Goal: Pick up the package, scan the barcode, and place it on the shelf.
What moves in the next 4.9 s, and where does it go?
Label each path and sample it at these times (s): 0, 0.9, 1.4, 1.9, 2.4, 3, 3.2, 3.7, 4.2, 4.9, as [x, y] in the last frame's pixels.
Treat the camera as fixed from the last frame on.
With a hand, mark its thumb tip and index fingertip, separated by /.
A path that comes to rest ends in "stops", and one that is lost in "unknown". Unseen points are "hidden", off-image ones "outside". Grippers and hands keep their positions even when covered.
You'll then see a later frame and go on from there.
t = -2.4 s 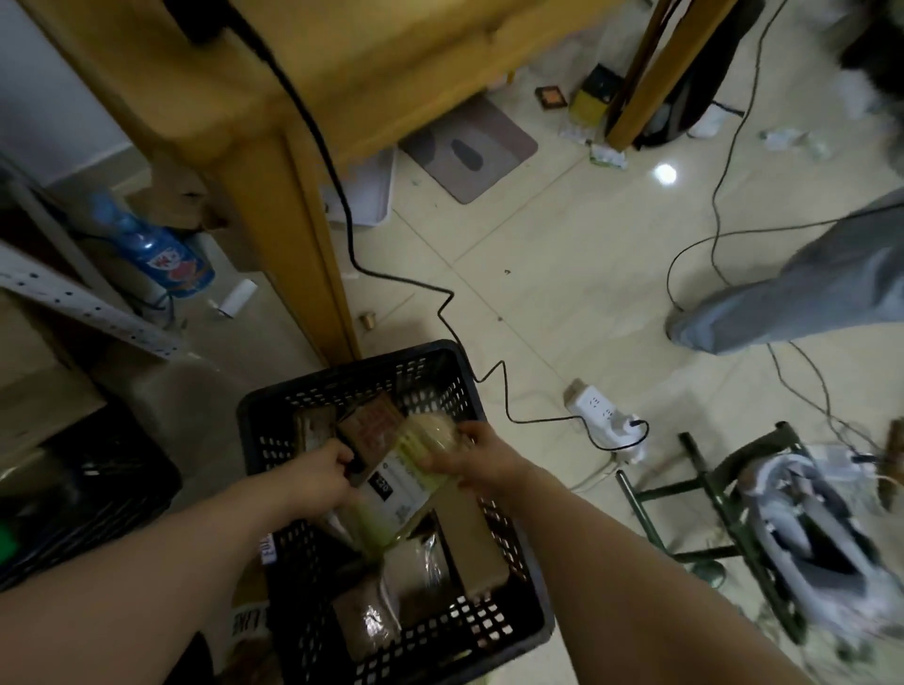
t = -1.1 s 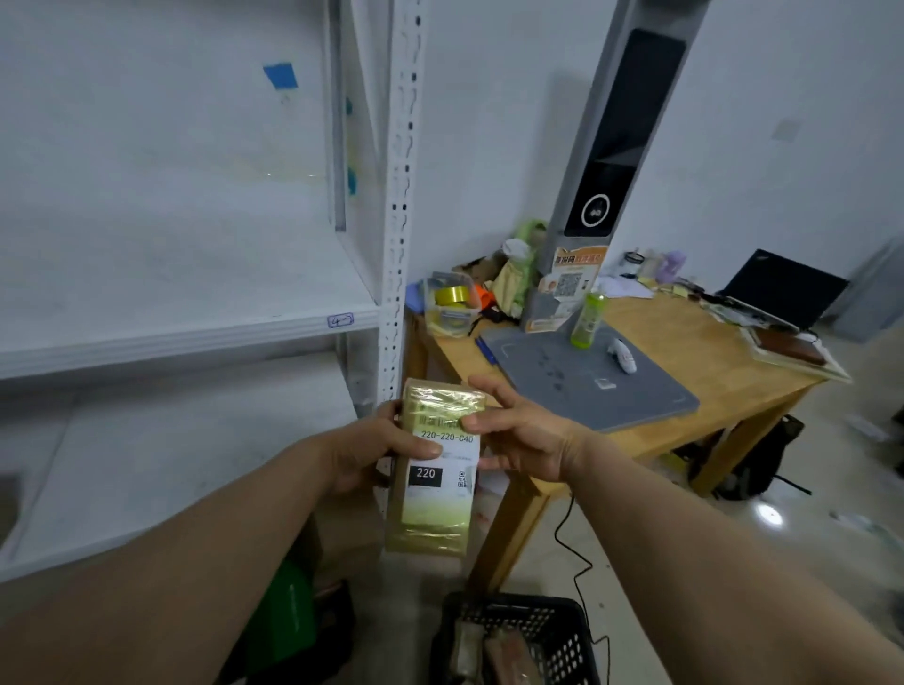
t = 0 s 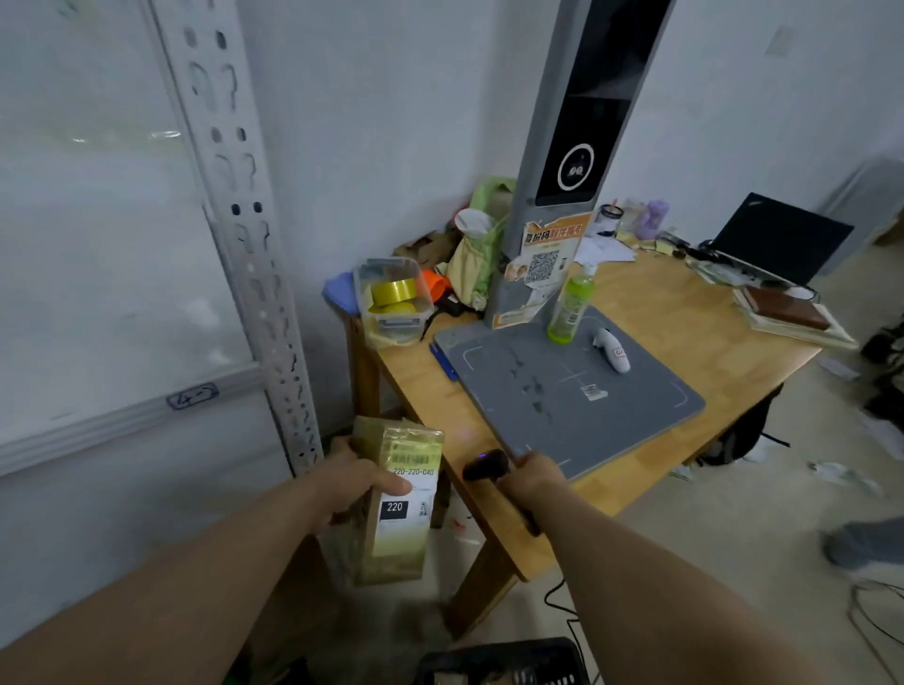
yellow taped package: [397, 501] [375, 492] [366, 484] [367, 481] [401, 455] [394, 460] [389, 463] [286, 514] hidden hidden
black barcode scanner: [497, 475] [493, 460] [477, 445] [476, 441] [503, 440] [498, 460] [498, 461] [459, 495] stops
left hand: [410, 490]/[369, 452] [389, 477]/[349, 478] [383, 462]/[314, 457] [381, 460]/[319, 453] [416, 438]/[374, 420] [414, 442]/[368, 420] [399, 453]/[360, 428] [276, 522]/[248, 458] unknown
right hand: [503, 479]/[512, 474] [467, 464]/[470, 465] [444, 441]/[442, 436] [443, 439]/[443, 437] [504, 457]/[501, 450] [497, 465]/[510, 459] [499, 462]/[519, 439] [359, 487]/[329, 458] unknown

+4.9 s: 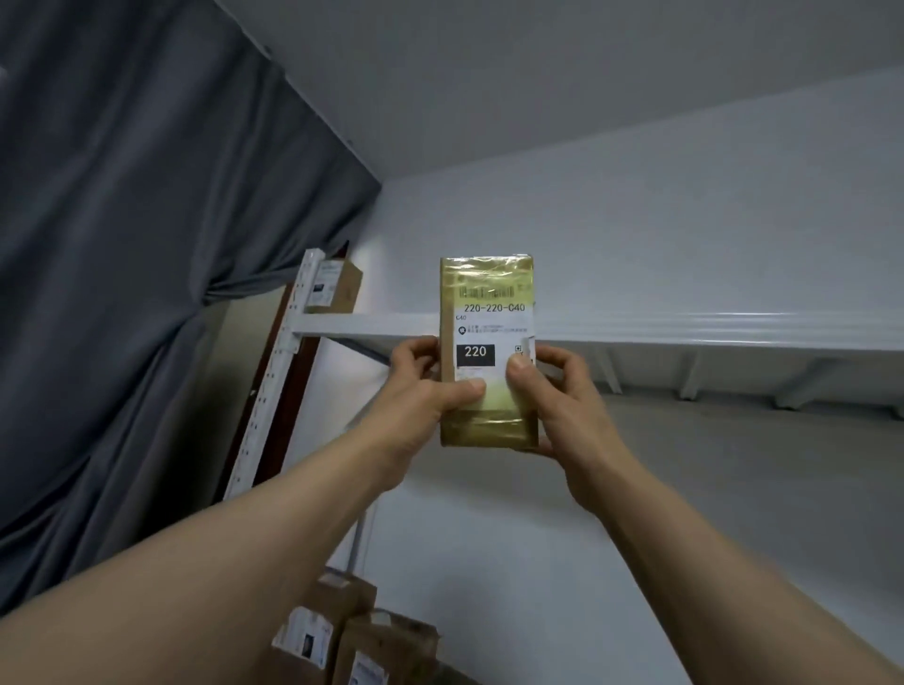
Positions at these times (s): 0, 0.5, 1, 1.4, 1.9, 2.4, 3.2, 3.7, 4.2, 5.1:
yellow taped package: [489, 352] [371, 287] [300, 288] [280, 303] [280, 306] [280, 308] [324, 345] [324, 345] hidden hidden
left hand: [486, 389]/[445, 341] [386, 303]/[374, 277] [332, 284]/[337, 271] [337, 293]/[336, 283] [324, 310]/[311, 286] [327, 308]/[315, 287] [409, 367]/[409, 367] [462, 472]/[457, 473] outside unknown
right hand: [513, 360]/[529, 348] [403, 292]/[420, 265] [355, 279]/[369, 259] [360, 290]/[374, 290] [352, 292]/[372, 289] [347, 300]/[366, 300] [435, 342]/[444, 342] [540, 509]/[558, 518] outside unknown

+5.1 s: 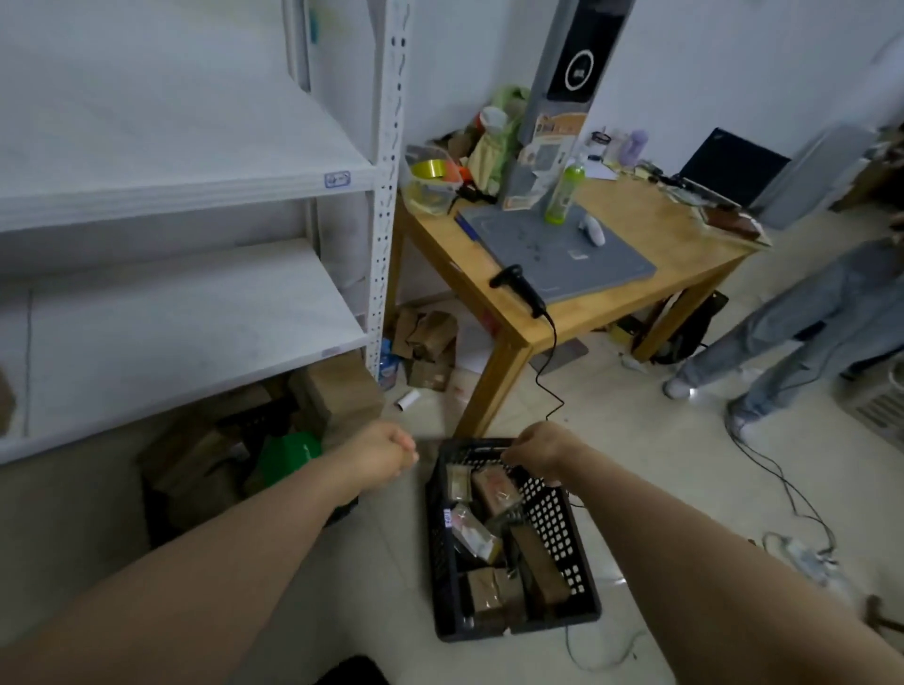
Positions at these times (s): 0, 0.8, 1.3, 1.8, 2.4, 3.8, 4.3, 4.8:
brown box with red print: [496, 489] [496, 489] [496, 489] [487, 479] [514, 465] [589, 288] [551, 222] [504, 251]
left hand: [413, 454]/[412, 452] [486, 432]/[488, 428] [479, 471]/[480, 472] [462, 486]/[462, 475] [500, 459]/[485, 456] [586, 234]/[515, 179] [540, 224]/[495, 245] [512, 259]/[460, 247]
right hand: [505, 457]/[516, 459] [540, 431]/[544, 428] [512, 470]/[524, 463] [477, 498]/[500, 464] [529, 464]/[536, 450] [592, 250]/[551, 246] [564, 200]/[543, 228] [514, 261]/[511, 267]

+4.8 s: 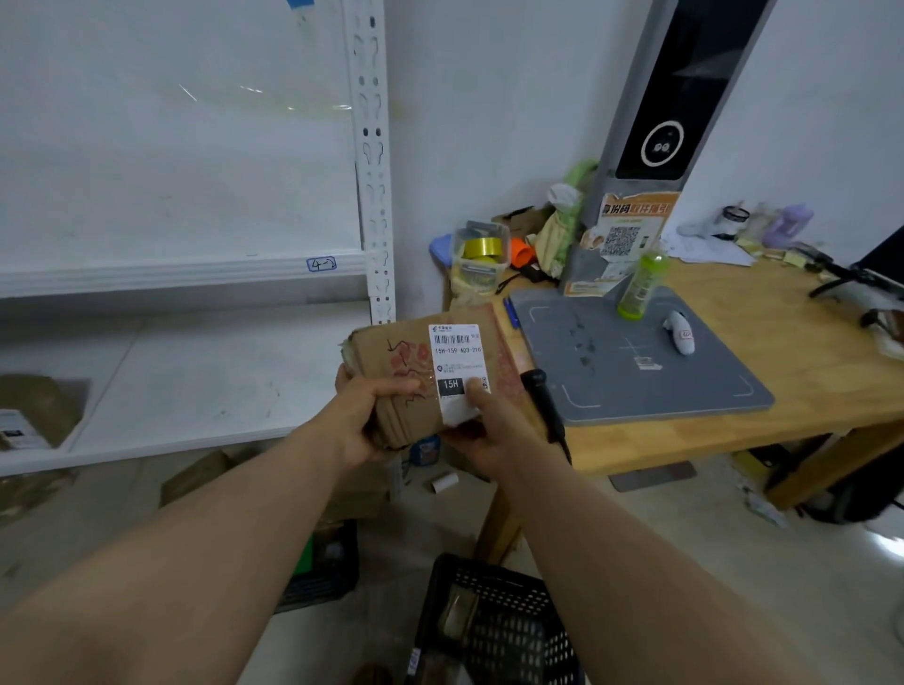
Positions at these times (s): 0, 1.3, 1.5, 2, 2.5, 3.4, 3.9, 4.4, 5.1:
brown box with red print: [431, 379] [407, 372] [407, 375] [411, 378] [417, 378] [425, 357] [309, 343] outside outside
left hand: [428, 394]/[395, 361] [415, 373]/[366, 358] [413, 375]/[363, 361] [416, 378]/[367, 361] [415, 379]/[374, 363] [407, 357]/[388, 338] [248, 371]/[271, 342] outside outside
right hand: [460, 389]/[456, 394] [483, 381]/[481, 380] [475, 374]/[479, 375] [474, 372]/[478, 375] [522, 395]/[524, 388] [484, 345]/[500, 342] [375, 311]/[384, 330] outside outside

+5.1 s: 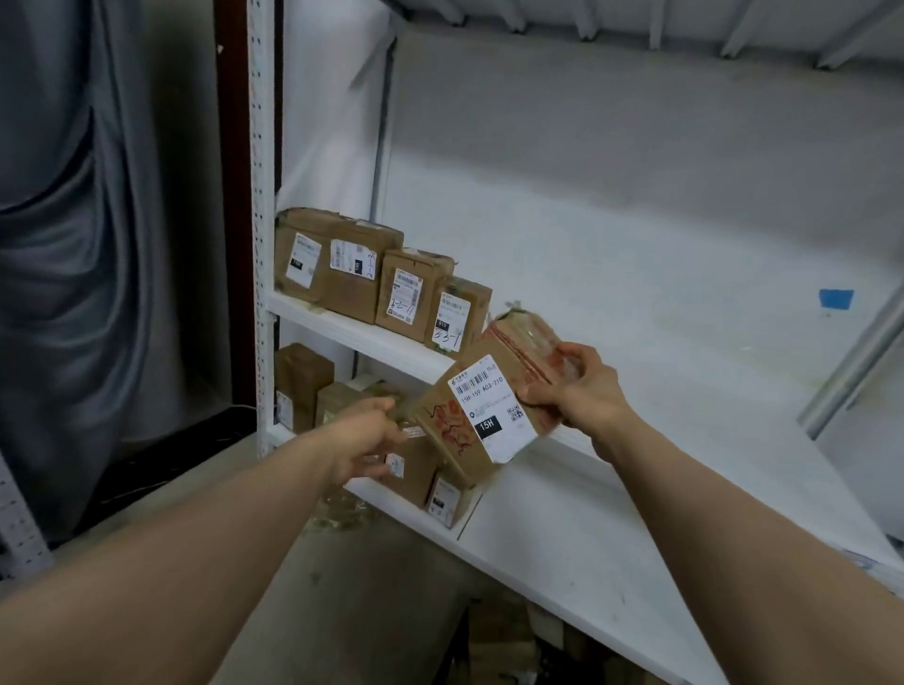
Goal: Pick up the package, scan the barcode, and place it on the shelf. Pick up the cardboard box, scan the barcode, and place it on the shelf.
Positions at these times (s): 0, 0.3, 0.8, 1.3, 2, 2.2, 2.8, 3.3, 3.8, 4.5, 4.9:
brown box with red print: [494, 398] [519, 346] [516, 338] stops
left hand: [402, 438]/[399, 405] [440, 373]/[442, 351] [456, 325]/[459, 313] [455, 322]/[459, 317] [472, 342]/[476, 337] [489, 350]/[494, 347] [550, 509]/[551, 511] outside outside outside outside
right hand: [517, 394]/[553, 346] [526, 336]/[559, 297] [523, 323]/[542, 286] [513, 313]/[536, 283] [530, 327]/[551, 287] [550, 336]/[572, 295] [727, 567]/[744, 557] outside outside outside outside

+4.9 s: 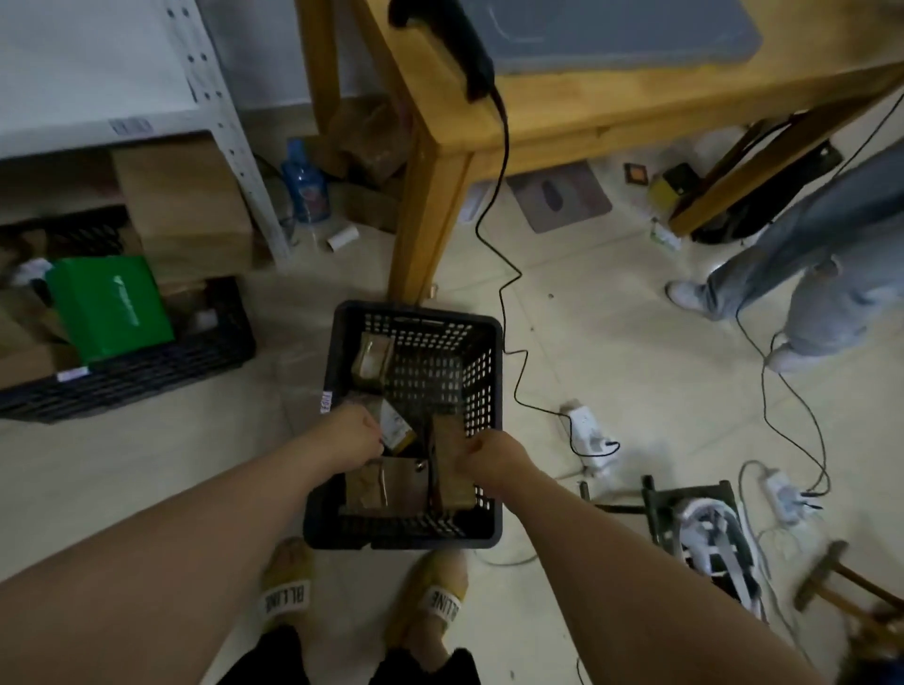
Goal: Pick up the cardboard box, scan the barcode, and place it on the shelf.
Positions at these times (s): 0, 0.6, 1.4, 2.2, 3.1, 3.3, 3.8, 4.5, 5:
long cardboard box marked 4-2-11: [451, 463] [450, 461] [453, 470] [311, 100] hidden hidden hidden outside outside
left hand: [372, 445]/[377, 445] [381, 450]/[383, 444] [378, 450]/[378, 443] outside unknown
right hand: [462, 459]/[466, 464] [445, 457]/[454, 455] [442, 455]/[470, 442] [507, 132]/[404, 40] unknown

